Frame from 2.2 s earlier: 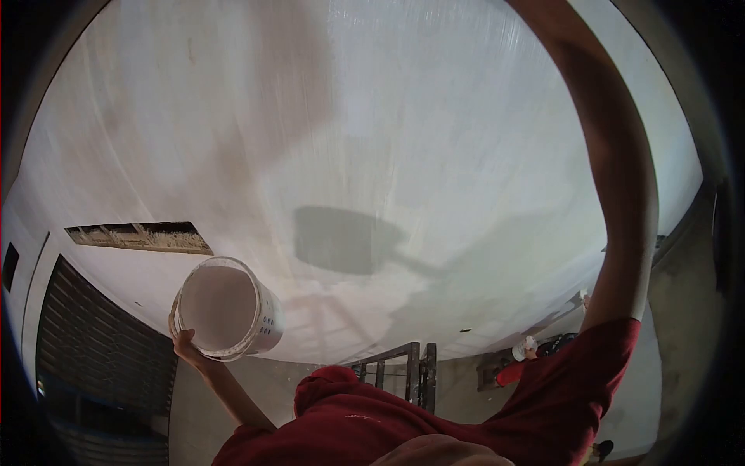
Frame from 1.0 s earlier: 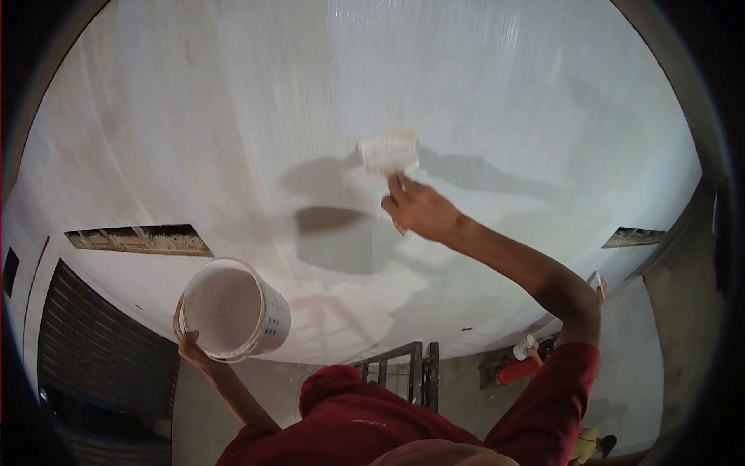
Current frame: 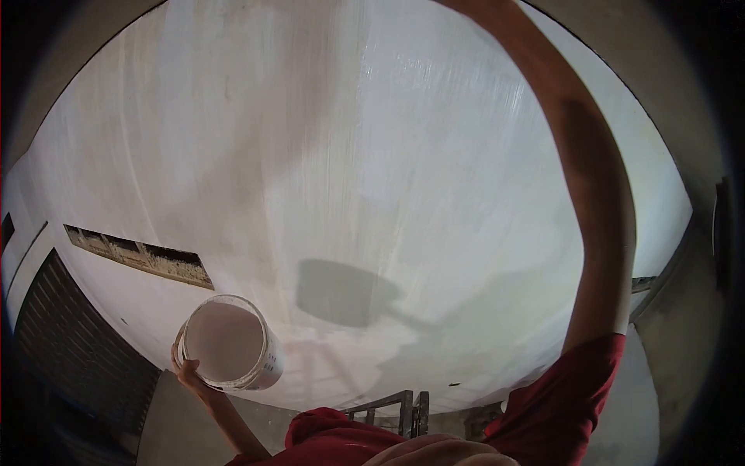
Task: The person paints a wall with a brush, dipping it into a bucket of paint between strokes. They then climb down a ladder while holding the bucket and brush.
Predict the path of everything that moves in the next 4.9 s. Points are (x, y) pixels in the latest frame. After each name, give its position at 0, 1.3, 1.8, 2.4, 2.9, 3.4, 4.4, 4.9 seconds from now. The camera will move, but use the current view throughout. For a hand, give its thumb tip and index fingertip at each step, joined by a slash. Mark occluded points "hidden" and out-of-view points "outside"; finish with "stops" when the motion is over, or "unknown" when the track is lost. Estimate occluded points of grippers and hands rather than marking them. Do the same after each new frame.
white plastic paint bucket: (229, 344) (228, 344) (231, 345) (250, 337) (249, 331) (254, 329) (255, 335) (252, 336)
wide paintbrush with red-tipped handle: hidden (382, 196) (406, 155) (380, 284) (377, 275) (374, 264) (382, 287) (380, 286)
left hand: (193, 362)/(186, 332) (191, 363)/(183, 335) (192, 360)/(185, 330) (208, 351)/(204, 322) (208, 344)/(205, 313) (211, 340)/(212, 311) (212, 346)/(215, 315) (211, 346)/(212, 315)
right hand: outside (383, 237)/(382, 220) (421, 159)/(413, 152) (379, 315)/(383, 304) (446, 30)/(445, 34) (378, 294)/(377, 284) (385, 316)/(387, 309) (468, 96)/(465, 92)

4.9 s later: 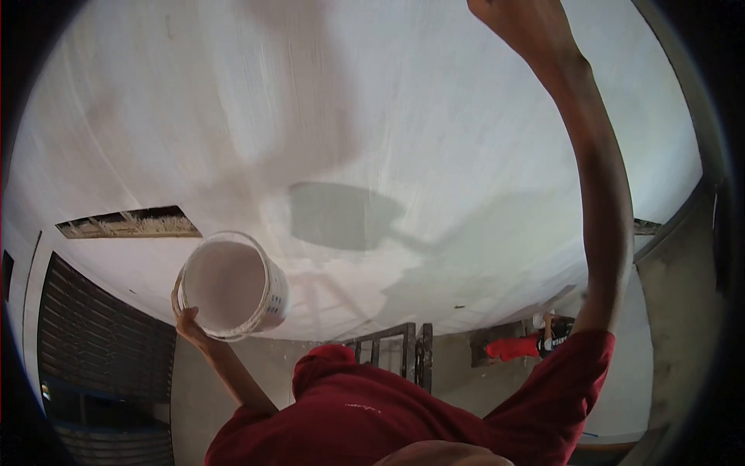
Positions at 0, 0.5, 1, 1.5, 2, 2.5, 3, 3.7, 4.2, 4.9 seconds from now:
wide paintbrush with red-tipped handle: (368, 211) (364, 211) (359, 211) (354, 210) (362, 224) (369, 235) (379, 207) (397, 153) (393, 133) (387, 102)
left hand: (191, 309)/(189, 273) (190, 311)/(183, 276) (188, 313)/(183, 280) (185, 317)/(180, 284) (185, 321)/(181, 292) (188, 318)/(183, 286) (191, 317)/(187, 280) (193, 315)/(187, 276) (198, 315)/(191, 276) (186, 326)/(178, 288)
right hand: outside (372, 231)/(371, 224) unknown

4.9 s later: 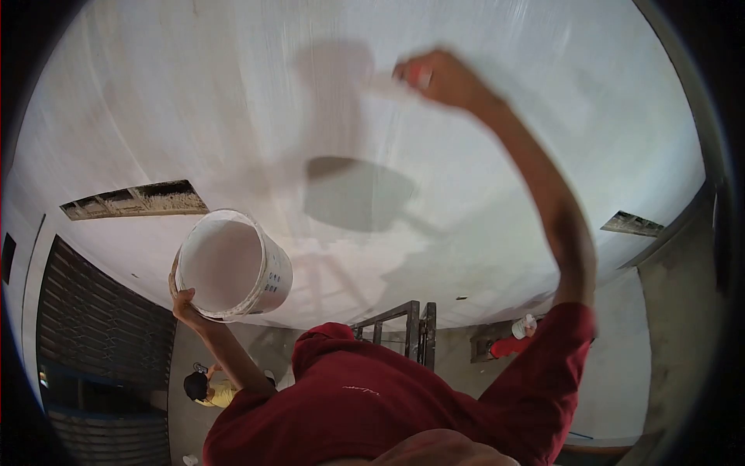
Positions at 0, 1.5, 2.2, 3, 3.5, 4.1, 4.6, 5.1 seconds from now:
white plastic paint bucket: (233, 264) (239, 266) (248, 260) (240, 267) (238, 265) (243, 259) (244, 260) (251, 257)
wide paintbrush with red-tipped handle: (398, 79) (401, 154) (402, 111) (402, 46) outside hidden (388, 53) outside
left hand: (189, 291)/(184, 254) (195, 287)/(191, 250) (203, 279)/(200, 242) (198, 292)/(195, 256) (199, 290)/(190, 259) (203, 285)/(197, 256) (204, 284)/(201, 254) (206, 281)/(203, 248)
right hand: (405, 79)/(400, 76) (397, 168)/(399, 172) (417, 6)/(409, 11) (421, 53)/(412, 47) unknown

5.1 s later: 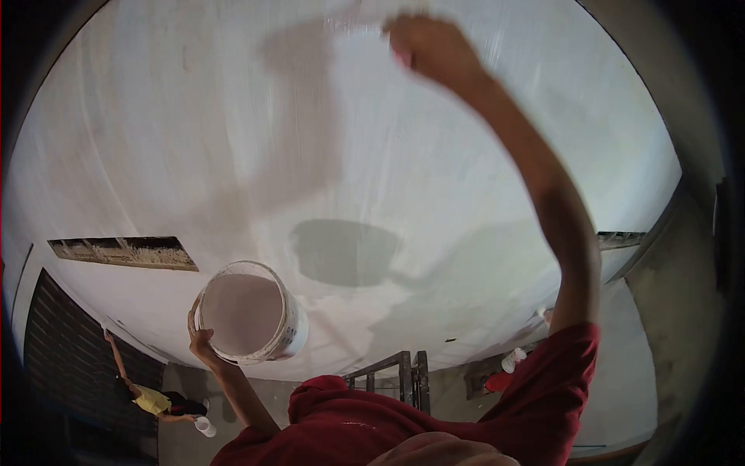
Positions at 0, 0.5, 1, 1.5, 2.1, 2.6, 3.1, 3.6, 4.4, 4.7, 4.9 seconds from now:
white plastic paint bucket: (250, 312) (243, 312) (245, 310) (246, 311) (249, 312) (242, 315) (244, 315) (259, 313) (275, 314) (251, 320) (251, 319)
wide paintbrush with red-tipped handle: (378, 27) (400, 76) (358, 76) (386, 153) (369, 261) (359, 161) (349, 284) (370, 194) (412, 199) (390, 301) (389, 265)
left hand: (206, 334)/(201, 302) (203, 334)/(197, 300) (204, 333)/(199, 300) (204, 330)/(199, 293) (204, 328)/(199, 293) (201, 333)/(196, 298) (204, 332)/(197, 299) (217, 332)/(219, 299) (229, 322)/(229, 293) (203, 334)/(200, 312) (205, 330)/(205, 306)
right hand: (402, 46)/(390, 37) (420, 106)/(408, 95) (370, 104)/(370, 90) (392, 197)/(390, 186) (374, 288)/(374, 283) (367, 207)/(367, 206) (360, 297)/(356, 295) (371, 237)/(367, 233) (412, 232)/(409, 225) (392, 315)/(393, 314) (398, 282)/(396, 281)

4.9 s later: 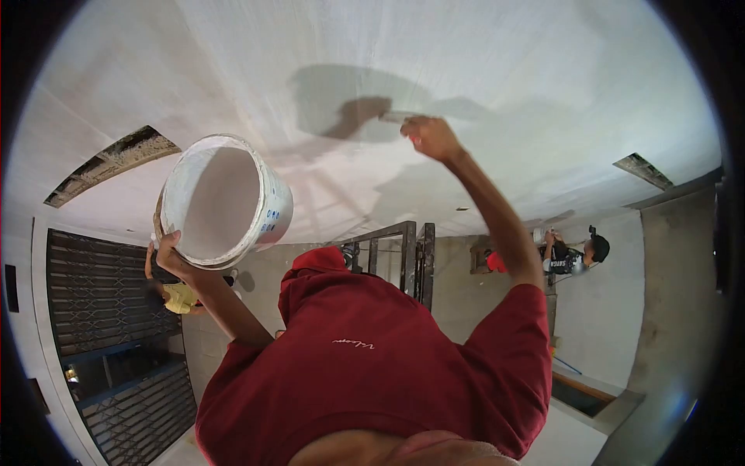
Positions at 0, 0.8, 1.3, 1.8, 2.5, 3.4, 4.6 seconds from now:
white plastic paint bucket: (225, 202) (261, 192) (407, 212) (431, 223) stops
wide paintbrush with red-tipped handle: (399, 119) (359, 139) (500, 155) (427, 211) (418, 210) (472, 236) (475, 239)
left hand: (172, 234)/(172, 202) (209, 213)/(208, 174) (355, 197)/(346, 162) (393, 205)/(381, 170) (398, 203)/(395, 163) (395, 204)/(396, 172) (398, 205)/(398, 175)
right hand: (410, 140)/(406, 138) (377, 165)/(374, 162) (526, 170)/(526, 163) (428, 210)/(428, 206) (419, 206)/(420, 201) (489, 270)/(499, 267) (474, 277)/(482, 282)

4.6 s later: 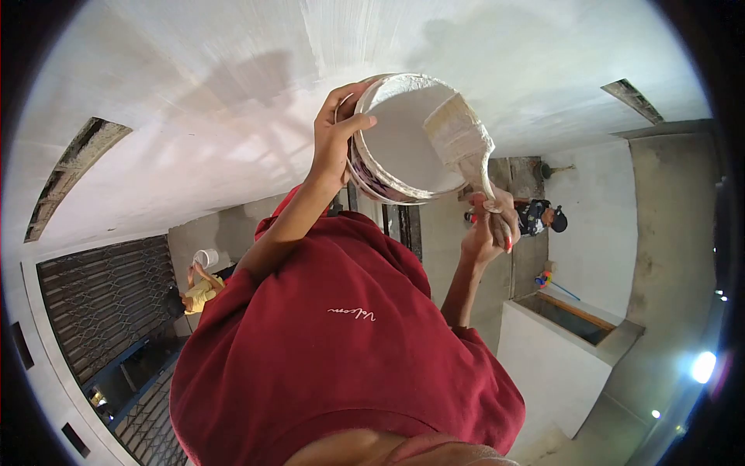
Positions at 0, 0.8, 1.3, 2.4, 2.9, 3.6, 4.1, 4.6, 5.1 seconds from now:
white plastic paint bucket: (410, 139) (412, 140) (410, 140) (256, 124) (175, 188) (171, 186) (162, 202) (165, 198) (162, 195)
wide paintbrush with red-tipped handle: (469, 151) (475, 154) (460, 151) outside (287, 19) outside hidden (300, 46) hidden
left hand: (371, 119)/(366, 86) (372, 124)/(366, 90) (371, 127)/(363, 89) (208, 146)/(186, 135) (142, 234)/(132, 226) (141, 238)/(124, 225) (132, 256)/(115, 239) (132, 251)/(116, 240) (126, 249)/(115, 239)
right hand: (474, 196)/(484, 201) (474, 198)/(484, 206) (477, 202)/(480, 205) (348, 6)/outside (315, 36)/(303, 32) (295, 38)/(288, 23) unknown

